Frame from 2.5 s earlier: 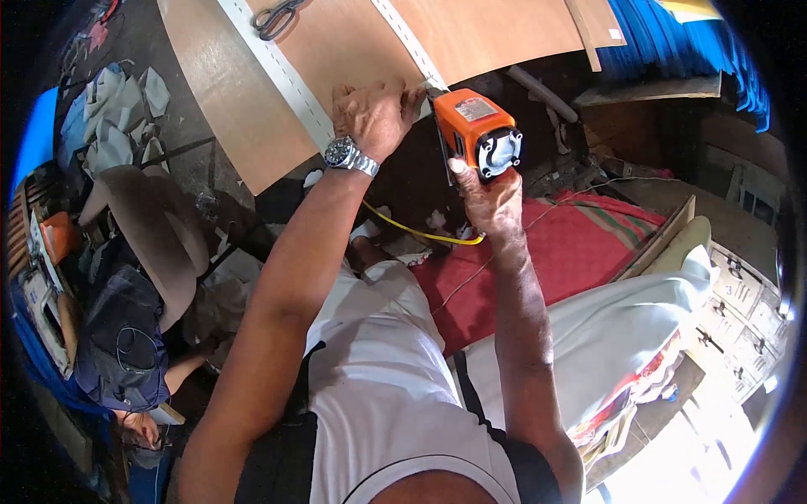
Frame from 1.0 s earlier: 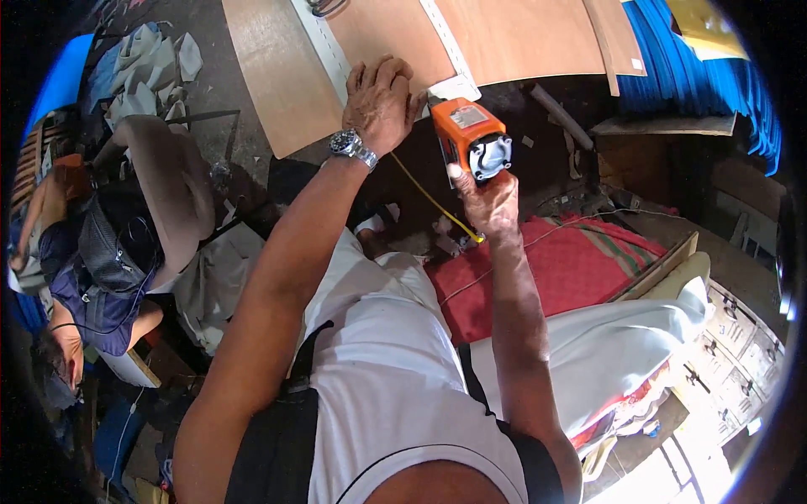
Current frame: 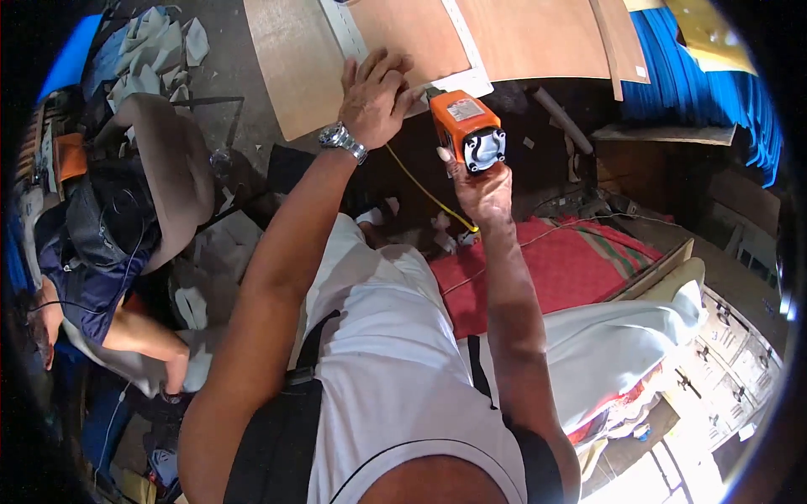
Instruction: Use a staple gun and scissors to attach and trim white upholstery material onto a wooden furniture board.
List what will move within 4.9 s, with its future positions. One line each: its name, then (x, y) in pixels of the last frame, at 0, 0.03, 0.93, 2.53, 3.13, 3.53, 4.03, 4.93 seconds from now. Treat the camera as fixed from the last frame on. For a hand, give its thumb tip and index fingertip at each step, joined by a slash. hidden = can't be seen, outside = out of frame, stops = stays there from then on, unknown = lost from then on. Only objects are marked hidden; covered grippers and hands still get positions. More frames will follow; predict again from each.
orange pneumatic staple gun: (465, 132) (467, 131) (453, 140) (419, 258) (409, 257) hidden hidden hidden
left hand: (408, 91)/(403, 81) (407, 91)/(402, 81) (373, 59)/(385, 48) (414, 85)/(428, 75) (266, 209)/(263, 187) (246, 254)/(245, 239) (211, 198)/(205, 175) (207, 118)/(204, 121)
right hand: (440, 155)/(451, 155) (442, 155)/(453, 155) (428, 166)/(445, 164) (402, 270)/(414, 270) (393, 271)/(405, 263) (399, 278)/(411, 272) (385, 248)/(402, 239) (320, 77)/(336, 74)

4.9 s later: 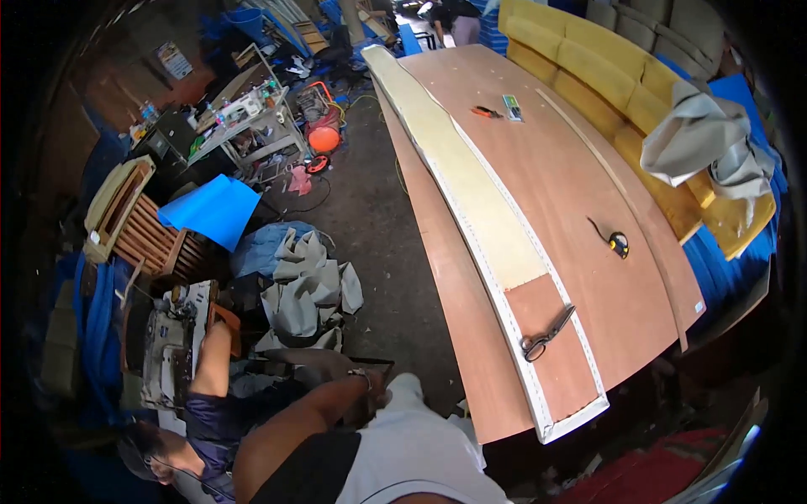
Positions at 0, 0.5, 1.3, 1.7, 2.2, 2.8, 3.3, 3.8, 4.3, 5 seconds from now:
orange pneumatic staple gun: hidden hidden (416, 358) (393, 319) (424, 335) (473, 352) (474, 365) stops
black-handled scissors: (547, 334) (547, 334) (547, 334) (547, 334) (547, 334) (547, 334) (555, 338) (595, 269) (586, 272) (586, 272)
long wooden board with white upholstery: (456, 176) (456, 176) (456, 176) (456, 176) (456, 176) (456, 176) (456, 176) (456, 176) (456, 176) (473, 194)
left hand: (388, 384)/(381, 382) (380, 321)/(376, 321) (398, 175)/(402, 166) (470, 176)/(487, 166) (474, 213)/(493, 204) (468, 209)/(485, 197) (466, 211)/(482, 197) (467, 210)/(483, 197) (470, 197)/(485, 193) (464, 128)/(469, 126)
right hand: (492, 379)/(499, 373) (476, 402)/(484, 407) (402, 356)/(401, 367) (376, 300)/(380, 315) (397, 324)/(421, 335) (455, 363)/(466, 355) (545, 340)/(551, 350) (577, 241)/(576, 247) (439, 233)/(438, 242) (428, 189)/(428, 202)

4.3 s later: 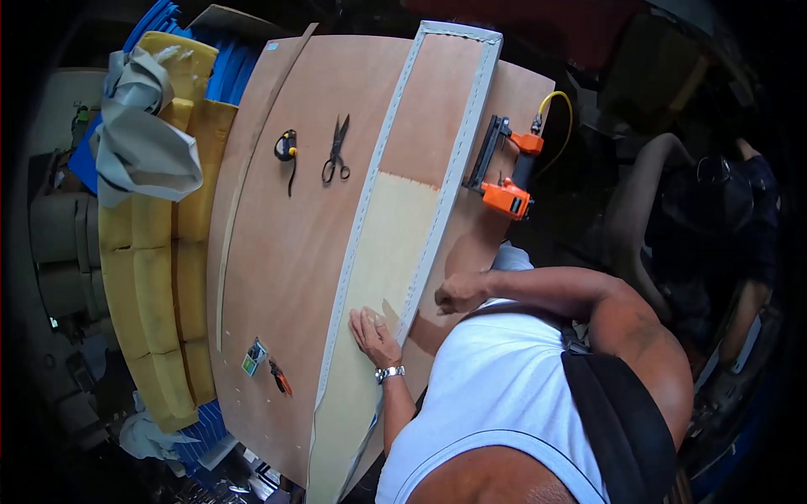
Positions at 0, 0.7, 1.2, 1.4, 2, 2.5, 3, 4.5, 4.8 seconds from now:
long wooden board with white upholstery: (373, 302) (364, 331) (358, 329) (347, 321) (305, 333) (306, 338) (313, 294) (312, 292) (318, 281)
left hand: (375, 322)/(357, 313) (313, 388)/(307, 385) (316, 377)/(316, 375) (310, 366)/(307, 367) (309, 382)/(276, 370) (313, 381)/(278, 375) (320, 344)/(279, 343) (322, 356)/(279, 349) (323, 356)/(281, 349)
right hand: (440, 314)/(447, 307) (405, 367)/(415, 357) (371, 376)/(379, 359) (354, 383)/(361, 358) (334, 381)/(328, 350) (344, 320)/(337, 292) (324, 175)/(321, 143) (321, 133)/(318, 104) (371, 269)/(349, 248)

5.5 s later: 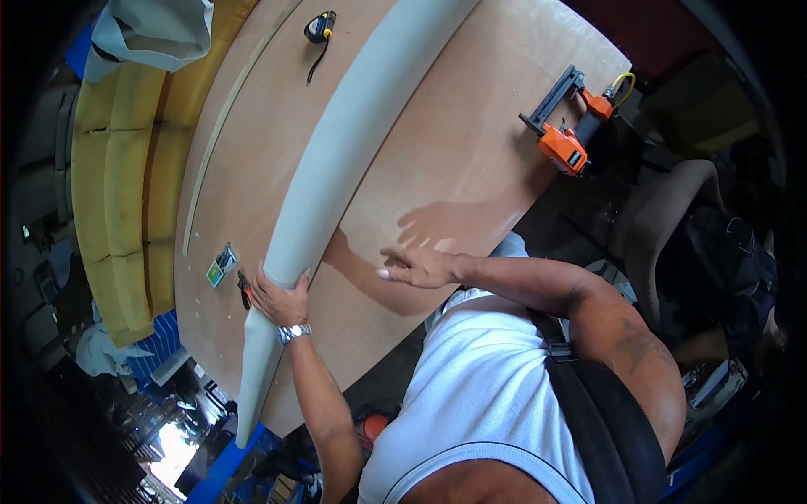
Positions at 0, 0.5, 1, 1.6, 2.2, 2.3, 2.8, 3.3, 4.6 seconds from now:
long wooden board with white upholstery: (310, 208) (339, 255) (340, 295) (328, 308) (371, 239) (367, 238) (361, 254) (344, 263) (339, 257)
left hand: (305, 274)/(258, 263) (358, 324)/(331, 306) (276, 350)/(266, 348) (283, 336)/(280, 332) (300, 288)/(301, 283) (297, 286)/(299, 282) (319, 291)/(306, 269) (323, 300)/(292, 295) (295, 410)/(272, 398)
right hand: (382, 274)/(386, 250) (400, 193)/(409, 189) (424, 239)/(438, 235) (378, 278)/(381, 279) (434, 236)/(436, 230) (440, 252)/(440, 248) (415, 285)/(422, 272) (381, 244)/(385, 237) (365, 236)/(360, 241)

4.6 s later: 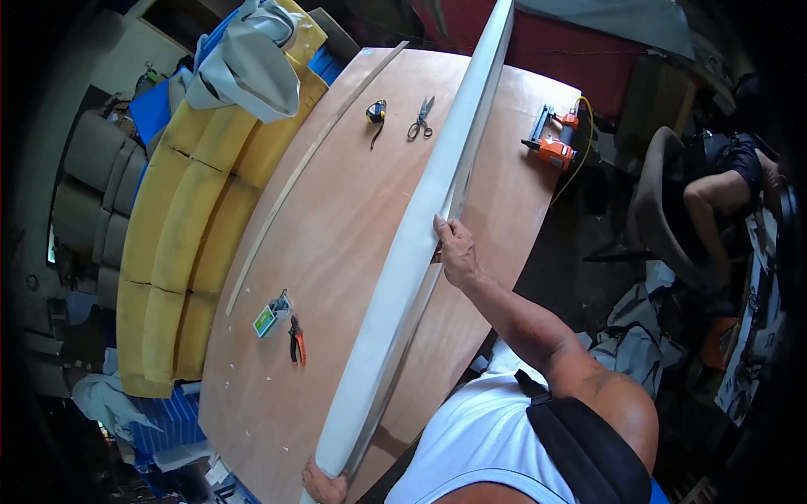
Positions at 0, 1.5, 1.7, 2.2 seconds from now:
long wooden board with white upholstery: (411, 258) (412, 246) (408, 238) (405, 228)
left hand: (342, 473)/(313, 460) (397, 204)/(422, 210) (421, 161)/(433, 164) (409, 218)/(410, 183)
right hand: (438, 216)/(431, 230) (441, 223)/(434, 239) (425, 225)/(421, 240) (416, 227)/(412, 242)

